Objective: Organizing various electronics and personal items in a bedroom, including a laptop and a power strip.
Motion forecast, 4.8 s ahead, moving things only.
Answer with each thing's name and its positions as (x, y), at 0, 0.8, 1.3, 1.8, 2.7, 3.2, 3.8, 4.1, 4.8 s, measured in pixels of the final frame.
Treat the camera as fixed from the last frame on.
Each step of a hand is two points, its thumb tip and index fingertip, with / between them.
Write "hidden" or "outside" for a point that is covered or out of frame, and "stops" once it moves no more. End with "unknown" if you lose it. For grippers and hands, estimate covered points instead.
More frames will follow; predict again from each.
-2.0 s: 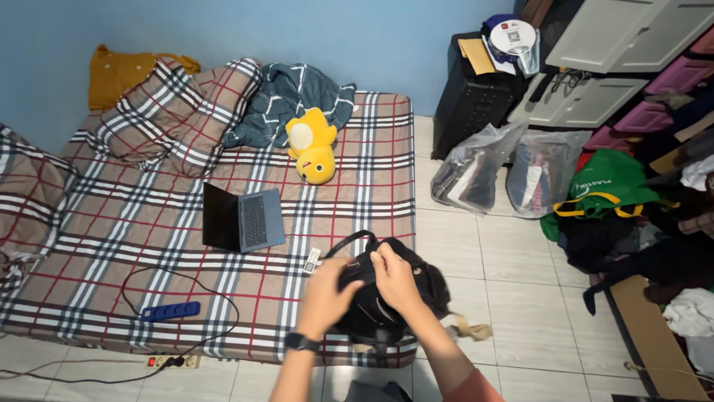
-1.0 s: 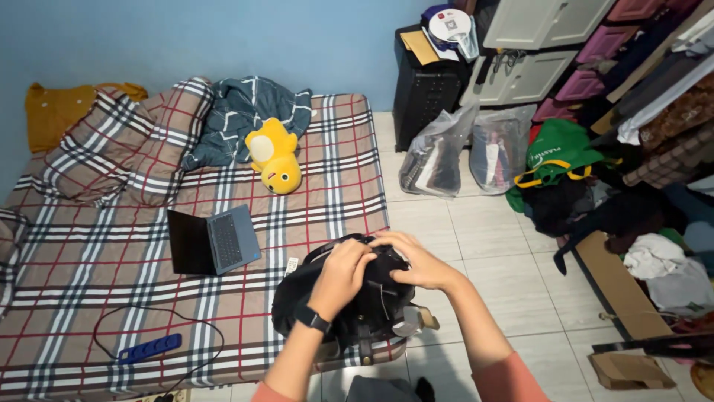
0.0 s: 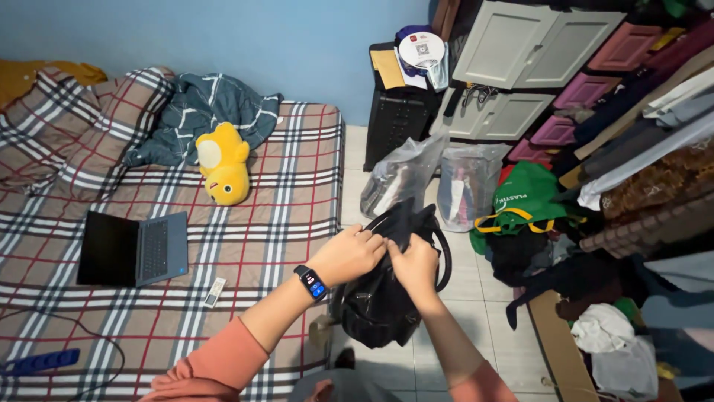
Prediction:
black backpack: (388, 279) (357, 170) (335, 151) (325, 145) (316, 125) (319, 118) (317, 103) stops
left hand: (371, 254)/(383, 240) (344, 104)/(341, 92) (319, 90)/(317, 80) (289, 87)/(279, 75) (303, 102)/(298, 97) (301, 106)/(294, 103) (272, 100)/(260, 99) (232, 131)/(221, 140) (193, 271)/(176, 287)
right hand: (388, 239)/(398, 242) (376, 91)/(381, 91) (351, 81)/(349, 75) (317, 80)/(320, 77) (304, 68)/(306, 64) (314, 79)/(309, 65) (268, 85)/(261, 82) (233, 89)/(225, 93) (140, 144)/(125, 163)

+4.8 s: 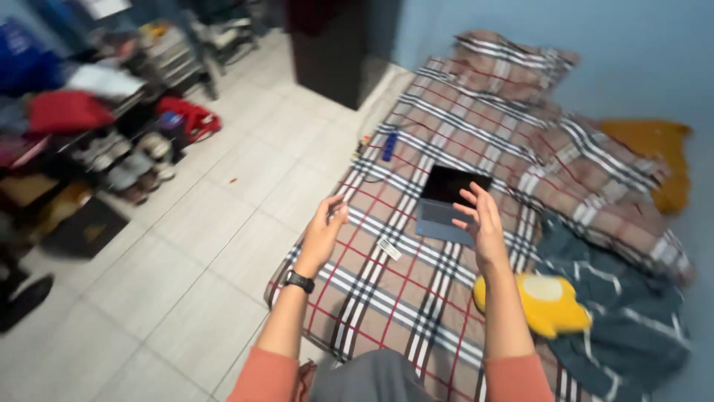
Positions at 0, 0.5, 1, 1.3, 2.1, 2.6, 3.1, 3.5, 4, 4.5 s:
cream power strip with red switch: (360, 148) (360, 148) (360, 148) (360, 148) (360, 148) (360, 148) (360, 148) (360, 148) (360, 148) (373, 93)
left hand: (344, 212)/(341, 199) (156, 197)/(159, 185) (43, 126)/(59, 119) (83, 78)/(97, 75) (281, 33)/(292, 42) (356, 31)/(363, 43) (342, 80)/(345, 89) (333, 132)/(333, 142) (329, 140)/(331, 147) (353, 105)/(359, 120)
right hand: (484, 197)/(473, 186) (311, 137)/(309, 131) (211, 76)/(220, 77) (240, 53)/(246, 57) (365, 79)/(366, 85) (413, 97)/(413, 107) (385, 134)/(383, 139) (353, 162)/(361, 163) (361, 147)/(361, 150) (380, 86)/(375, 88)

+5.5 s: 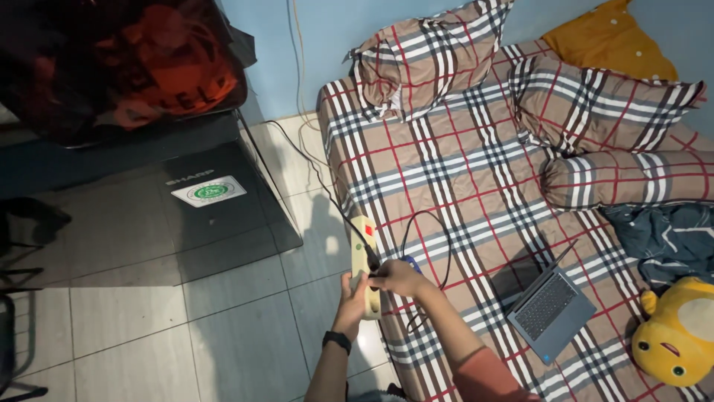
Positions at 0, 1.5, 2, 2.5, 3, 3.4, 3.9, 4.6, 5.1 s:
blue power strip with black cord: (411, 265) (411, 265) (423, 285) (444, 286) (480, 341) outside outside outside (678, 351)
cream power strip with red switch: (365, 266) (408, 249) (433, 260) stops
left hand: (364, 274)/(362, 274) (395, 285)/(405, 284) (426, 338)/(424, 322) (571, 328)/(569, 327) (620, 277)/(647, 303) outside/(710, 350) outside outside outside
right hand: (367, 282)/(379, 284) (425, 271)/(421, 273) (487, 287)/(476, 290) (512, 320)/(516, 298) outside/(682, 343) outside outside outside outside

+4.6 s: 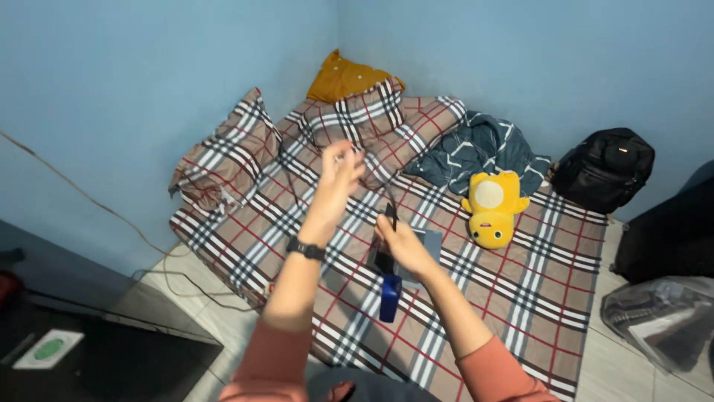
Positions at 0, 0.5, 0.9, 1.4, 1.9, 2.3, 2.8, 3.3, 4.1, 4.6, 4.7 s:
blue power strip with black cord: (389, 298) (325, 246) (304, 235) (292, 194) (302, 171) (227, 116) (330, 199) (337, 231) (311, 196) (277, 171) (278, 173)
left hand: (346, 156)/(354, 152) (354, 255)/(338, 221) (311, 216)/(313, 190) (259, 125)/(283, 132) (319, 189)/(329, 170) (268, 134)/(245, 119) (353, 237)/(325, 198) (342, 258)/(347, 229) (322, 230)/(336, 192) (293, 187)/(309, 172) (291, 184)/(294, 169)
right hand: (378, 220)/(383, 241) (354, 129)/(345, 143) (375, 181)/(392, 201) (313, 248)/(311, 233) (339, 233)/(330, 218) (339, 256)/(348, 258) (336, 208)/(360, 194) (373, 162)/(403, 164) (364, 185)/(341, 185) (334, 228)/(316, 222) (326, 237)/(310, 235)

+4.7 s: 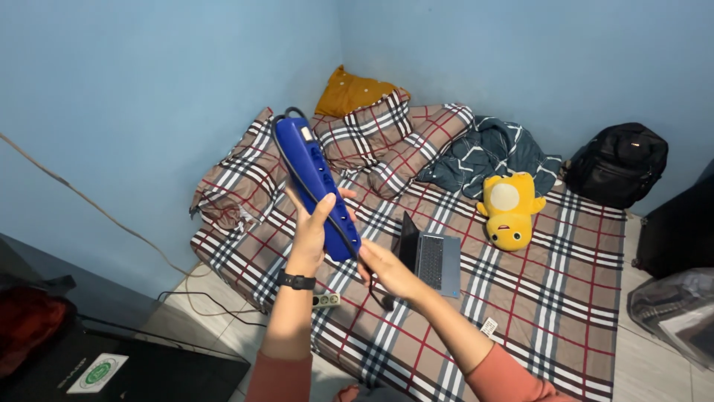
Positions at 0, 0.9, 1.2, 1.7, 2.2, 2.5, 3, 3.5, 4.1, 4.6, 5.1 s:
blue power strip with black cord: (317, 188) (349, 224) (364, 260) (362, 269) (342, 263) (313, 315) outside outside hidden hidden hidden
left hand: (333, 197)/(331, 183) (363, 237)/(347, 209) (371, 252)/(364, 241) (375, 285)/(382, 264) (350, 292)/(357, 257) (326, 335)/(324, 308) outside outside unknown
right hand: (363, 246)/(345, 246) (360, 215)/(368, 210) (361, 200)/(377, 203) (368, 211)/(387, 207) (360, 201)/(339, 193) (306, 252)/(283, 242) outside outside outside unknown

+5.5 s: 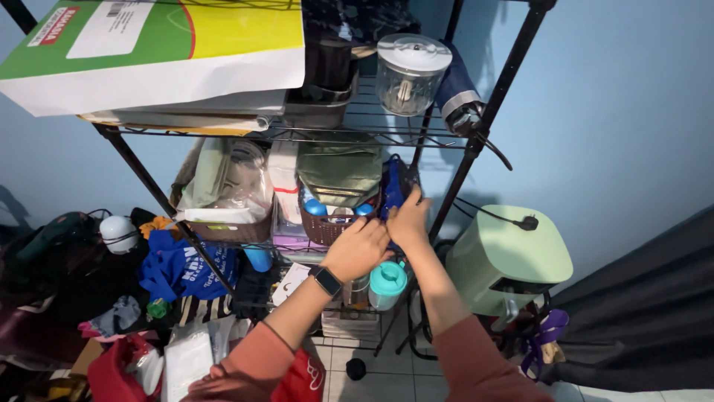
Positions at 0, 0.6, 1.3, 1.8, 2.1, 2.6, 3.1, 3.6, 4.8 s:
blue power strip with black cord: (395, 188) (396, 191) (385, 225) (385, 225) hidden hidden hidden hidden hidden
left hand: (389, 252)/(384, 230) (377, 257)/(378, 243) (405, 282)/(404, 276) (496, 400)/(503, 398) outside outside unknown
right hand: (395, 205)/(423, 182) (379, 226)/(394, 189) (485, 306)/(486, 286) outside outside unknown

